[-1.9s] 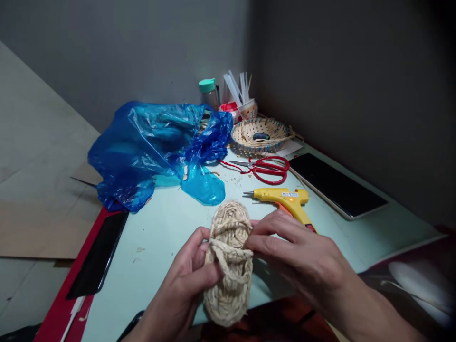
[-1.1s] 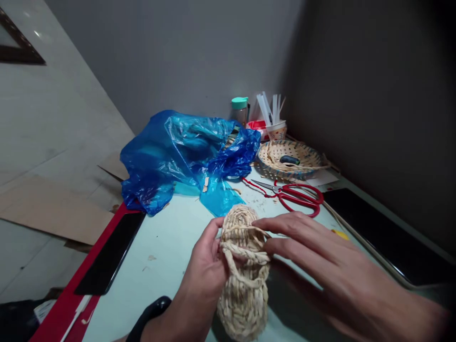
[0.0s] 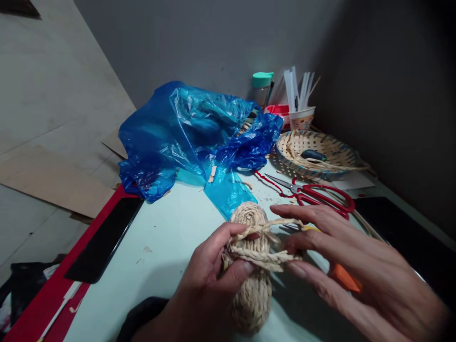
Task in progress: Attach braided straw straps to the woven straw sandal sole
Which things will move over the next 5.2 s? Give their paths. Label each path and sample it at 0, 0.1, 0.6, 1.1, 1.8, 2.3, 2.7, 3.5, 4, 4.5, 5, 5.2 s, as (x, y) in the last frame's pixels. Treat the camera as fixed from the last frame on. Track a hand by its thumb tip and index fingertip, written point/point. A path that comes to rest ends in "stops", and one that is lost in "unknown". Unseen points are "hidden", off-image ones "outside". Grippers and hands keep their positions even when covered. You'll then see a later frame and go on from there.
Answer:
woven straw sandal with braided straps: (250, 268) (251, 270) (252, 270) (255, 272) (264, 272) (269, 276) (264, 271) (268, 271) (269, 271) (270, 264) (277, 265) (279, 266)
left hand: (259, 256)/(256, 237) (259, 254)/(252, 234) (258, 255)/(259, 241) (258, 247)/(262, 258) (257, 245)/(260, 258) (266, 259)/(264, 266) (259, 252)/(258, 255) (248, 237)/(253, 230) (249, 237)/(255, 237) (246, 232)/(251, 229) (248, 236)/(245, 225) (249, 236)/(246, 231)
right hand: (294, 269)/(283, 253) (296, 262)/(283, 247) (301, 260)/(288, 246) (307, 251)/(299, 215) (307, 254)/(309, 263) (325, 244)/(307, 222) (309, 219)/(296, 218) (313, 231)/(305, 215) (324, 237)/(317, 228) (331, 240)/(314, 221) (340, 226)/(333, 218) (336, 224)/(335, 222)

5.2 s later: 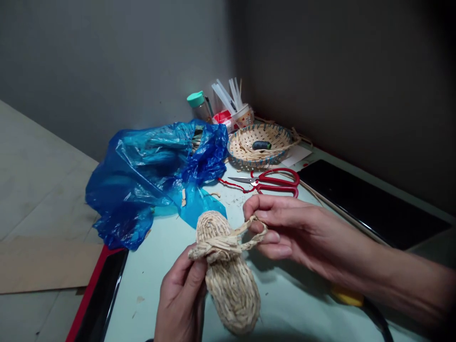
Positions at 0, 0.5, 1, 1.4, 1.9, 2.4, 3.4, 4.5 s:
woven straw sandal with braided straps: (227, 271) (223, 271) (243, 295) (241, 296) (239, 277) (236, 282) (241, 272) (233, 278)
left hand: (207, 252)/(210, 246) (208, 261)/(204, 251) (217, 304)/(213, 263) (200, 240)/(197, 231) (201, 222)/(200, 219) (197, 274)/(202, 260) (228, 309)/(235, 318) (217, 251)/(222, 238)
right hand: (252, 217)/(250, 216) (248, 229)/(238, 227) (227, 223)/(227, 226) (196, 240)/(202, 244) (240, 246)/(237, 249) (236, 283)/(225, 280) (263, 310)/(261, 319) (264, 309)/(247, 291)

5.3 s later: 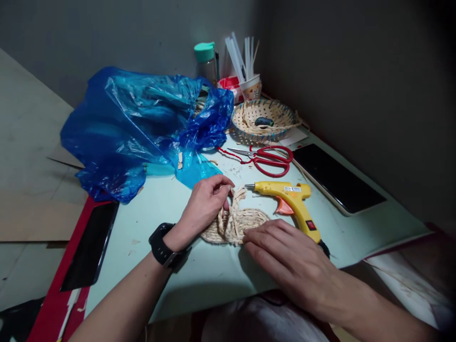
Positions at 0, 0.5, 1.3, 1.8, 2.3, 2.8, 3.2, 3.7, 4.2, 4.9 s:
woven straw sandal with braided straps: (232, 225) (231, 226) (238, 226) (238, 225) (238, 221) (239, 216) (240, 211) (239, 215) (238, 214) (239, 211)
left hand: (231, 186)/(236, 190) (232, 187)/(236, 191) (234, 185)/(237, 188) (234, 185)/(239, 175) (228, 183)/(233, 166) (231, 186)/(236, 173) (239, 194)/(241, 186) (242, 201)/(248, 202) (243, 201)/(250, 195) (238, 187)/(246, 191)
right hand: (263, 256)/(244, 252) (249, 241)/(239, 243) (286, 266)/(280, 264) (268, 232)/(253, 226) (234, 182)/(229, 182) (240, 174)/(237, 177) (237, 174)/(231, 172) (237, 181)/(232, 184) (236, 176)/(231, 180) (236, 171)/(236, 174)

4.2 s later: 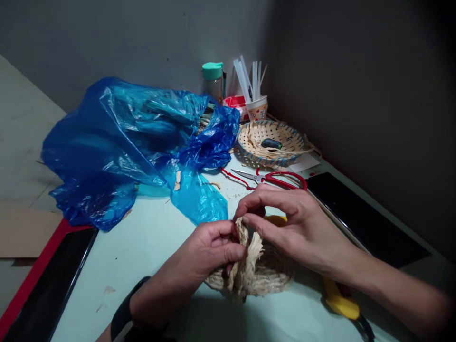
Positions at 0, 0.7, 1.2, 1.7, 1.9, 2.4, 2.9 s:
left hand: (253, 248)/(262, 239) (248, 230)/(258, 234) (250, 228)/(245, 240) (256, 243)/(246, 249) (256, 244)/(247, 247) (250, 223)/(243, 241) (253, 236)/(249, 246)
right hand: (246, 215)/(240, 221) (245, 209)/(246, 213) (240, 214)/(235, 214) (242, 211)/(242, 206) (242, 210)/(240, 207) (245, 206)/(233, 201) (243, 222)/(236, 214)

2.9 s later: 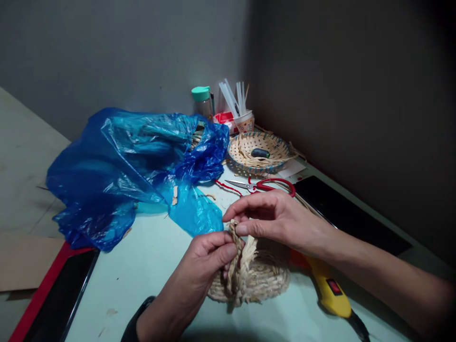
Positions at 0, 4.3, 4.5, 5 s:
woven straw sandal with braided straps: (247, 279) (245, 281) (242, 280) (241, 292)
left hand: (244, 244)/(243, 254) (221, 224)/(225, 212) (221, 226)/(227, 220) (214, 245)/(219, 247)
right hand: (233, 231)/(226, 224) (274, 202)/(259, 200) (280, 262)/(261, 242) (288, 297)/(262, 281)

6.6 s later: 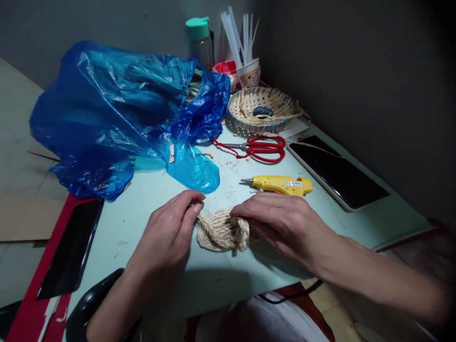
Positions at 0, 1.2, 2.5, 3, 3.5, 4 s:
woven straw sandal with braided straps: (228, 231) (236, 236) (240, 241) (236, 244) (245, 246) (242, 250)
left hand: (201, 203)/(206, 204) (229, 216)/(232, 217) (239, 221)/(242, 225) (239, 223)/(226, 230) (236, 229)/(244, 244) (242, 232)/(241, 240)
right hand: (248, 223)/(232, 220) (259, 228)/(245, 226) (244, 213)/(244, 188) (260, 253)/(241, 243) (245, 221)/(249, 214) (257, 226)/(240, 229)

